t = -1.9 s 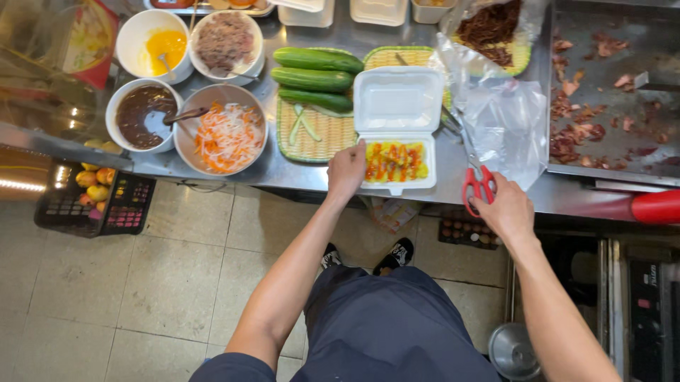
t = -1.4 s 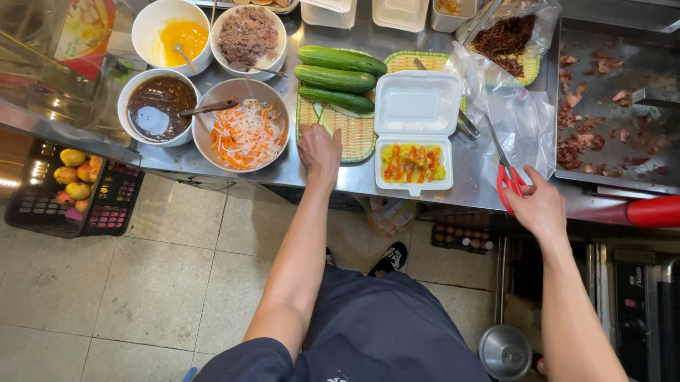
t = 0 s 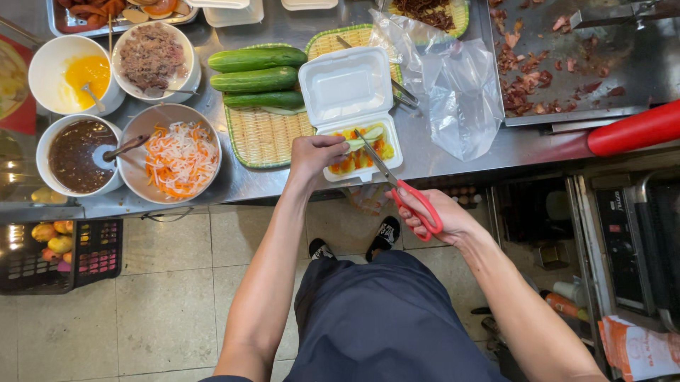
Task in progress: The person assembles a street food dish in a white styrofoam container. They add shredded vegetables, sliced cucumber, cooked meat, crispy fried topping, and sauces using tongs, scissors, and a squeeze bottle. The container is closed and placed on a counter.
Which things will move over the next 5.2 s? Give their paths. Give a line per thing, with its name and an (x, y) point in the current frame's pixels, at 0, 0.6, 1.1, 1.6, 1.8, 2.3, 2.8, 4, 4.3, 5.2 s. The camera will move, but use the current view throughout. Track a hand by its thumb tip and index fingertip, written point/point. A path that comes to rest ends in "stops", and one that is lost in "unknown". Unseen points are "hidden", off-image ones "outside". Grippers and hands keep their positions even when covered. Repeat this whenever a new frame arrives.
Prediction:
white styrofoam clamshell container: (352, 118) (352, 118) (354, 121) (294, 137) (187, 193) (97, 252) (107, 231) (190, 151) (281, 104) (435, 84)
red-handled scissors: (397, 187) (409, 191) (421, 164) (444, 154) stops
metal tongs: (396, 90) (396, 90) (396, 90) (378, 76) (356, 56) (221, 159) (220, 156) (319, 161) (384, 164) (579, 118)
pale cucumber strips: (362, 139) (359, 141) (363, 142) (310, 162) (223, 213) (150, 246) (158, 227) (236, 135) (299, 126) (450, 106)
portion of shredded carrot and radish: hidden hidden hidden hidden hidden hidden (140, 195) (177, 194) (274, 156) (461, 111)
left hand: (344, 145)/(343, 139) (337, 146)/(330, 142) (321, 132)/(325, 147) (245, 162)/(273, 145) (136, 249)/(163, 207) (37, 332)/(59, 281) (43, 310)/(65, 264) (104, 224)/(144, 180) (212, 157)/(252, 130) (418, 89)/(444, 87)
right hand: (401, 187)/(386, 197) (411, 197)/(403, 194) (415, 176)/(437, 163) (388, 96)/(402, 83) (359, 85)/(369, 71) (194, 182)/(192, 169) (188, 188)/(181, 171) (279, 227)/(277, 189) (387, 217)/(396, 180) (597, 128)/(616, 106)

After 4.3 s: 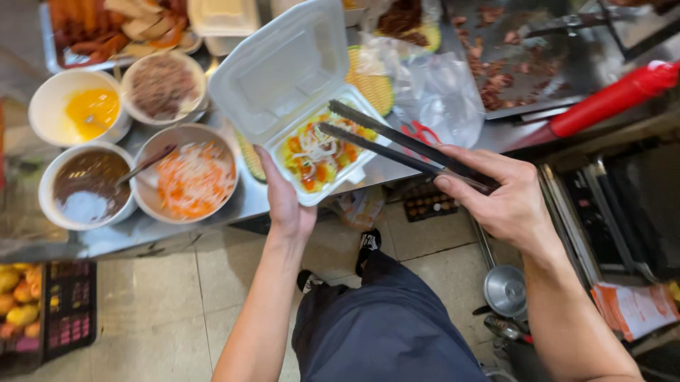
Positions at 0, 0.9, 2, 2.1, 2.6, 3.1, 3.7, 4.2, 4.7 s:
white styrofoam clamshell container: (302, 106) (457, 69) (458, 59) (457, 58) (469, 58) (460, 64) (462, 61) (456, 66) (453, 65)
metal tongs: (409, 149) (600, 71) (591, 52) (591, 55) (602, 63) (603, 69) (594, 59) stops
pale cucumber strips: (312, 134) (476, 83) hidden hidden hidden hidden hidden hidden hidden
portion of shredded carrot and radish: (317, 144) (463, 101) (443, 91) (444, 90) (455, 96) (449, 100) (450, 104) (449, 104) (445, 103)
portion of cooked meat slices: hidden (534, 64) (481, 72) (477, 74) (471, 94) (465, 96) stops
left hand: (261, 149)/(291, 123) (426, 83)/(444, 81) (422, 64)/(444, 68) (421, 63)/(443, 66) (430, 65)/(452, 68) (424, 71)/(443, 74) (423, 71)/(445, 76) (420, 74)/(437, 77) (418, 74)/(437, 77)
right hand: (444, 178)/(447, 144) (573, 106)/(585, 87) (580, 109)/(581, 82) (581, 110)/(584, 85) (589, 117)/(594, 93) (579, 102)/(589, 93) (573, 116)/(578, 96) (569, 86)/(578, 78) (576, 90)/(582, 86)

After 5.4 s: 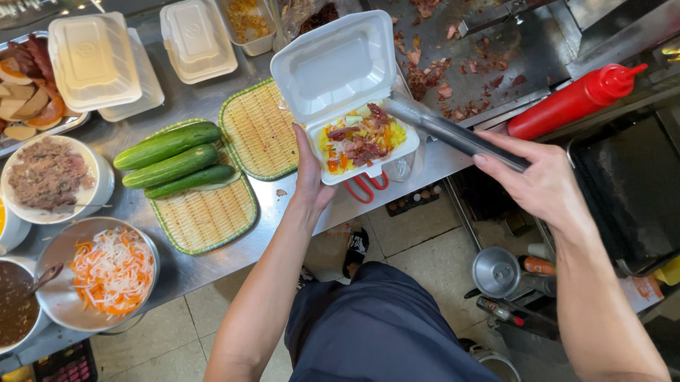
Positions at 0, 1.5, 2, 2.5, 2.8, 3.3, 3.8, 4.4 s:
white styrofoam clamshell container: (344, 102) (163, 187) (327, 116) (345, 100) (281, 120) (133, 175) outside outside
metal tongs: (455, 134) (233, 240) (506, 106) (474, 123) (368, 156) (193, 121) outside outside
portion of shredded carrot and radish: (344, 147) (178, 246) (328, 164) (344, 147) (283, 169) (154, 225) (40, 266) (30, 266)
portion of cooked meat slices: (360, 140) (193, 221) (345, 152) (359, 137) (297, 162) (169, 207) (55, 242) (42, 238)
left hand: (294, 128)/(333, 116) (104, 234)/(161, 201) (279, 140)/(320, 135) (299, 126)/(345, 127) (227, 156)/(276, 141) (80, 223)/(133, 189) outside/(1, 223) outside
right hand: (475, 160)/(476, 134) (274, 259)/(260, 223) (504, 121)/(517, 107) (498, 147)/(504, 122) (402, 185)/(397, 149) (232, 156)/(227, 109) outside outside

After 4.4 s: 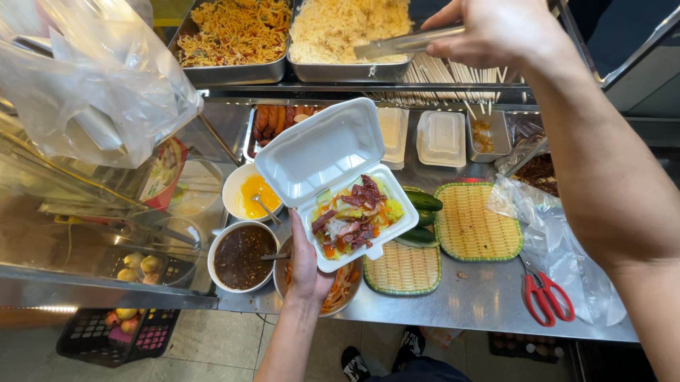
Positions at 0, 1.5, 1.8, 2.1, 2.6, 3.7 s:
white styrofoam clamshell container: (337, 184) (343, 196) (341, 200) (339, 201) (333, 204) (347, 189)
metal tongs: (416, 42) (457, 230) (447, 243) (458, 240) stops
portion of cooked meat slices: (355, 214) (359, 244) (354, 252) (354, 254) (352, 261) (368, 238)
portion of pale shredded floss topping: (356, 51) (358, 217) (356, 229) (357, 232) (354, 235) (365, 213)
left hand: (293, 212)/(325, 191) (298, 220)/(334, 200) (294, 229)/(330, 210) (294, 230)/(331, 211) (288, 235)/(327, 212) (309, 219)/(341, 200)
right hand: (431, 52)/(435, 24) (491, 259)/(490, 224) (474, 276)/(474, 243) (479, 271)/(481, 239) (473, 272)/(476, 240) (491, 265)/(487, 233)

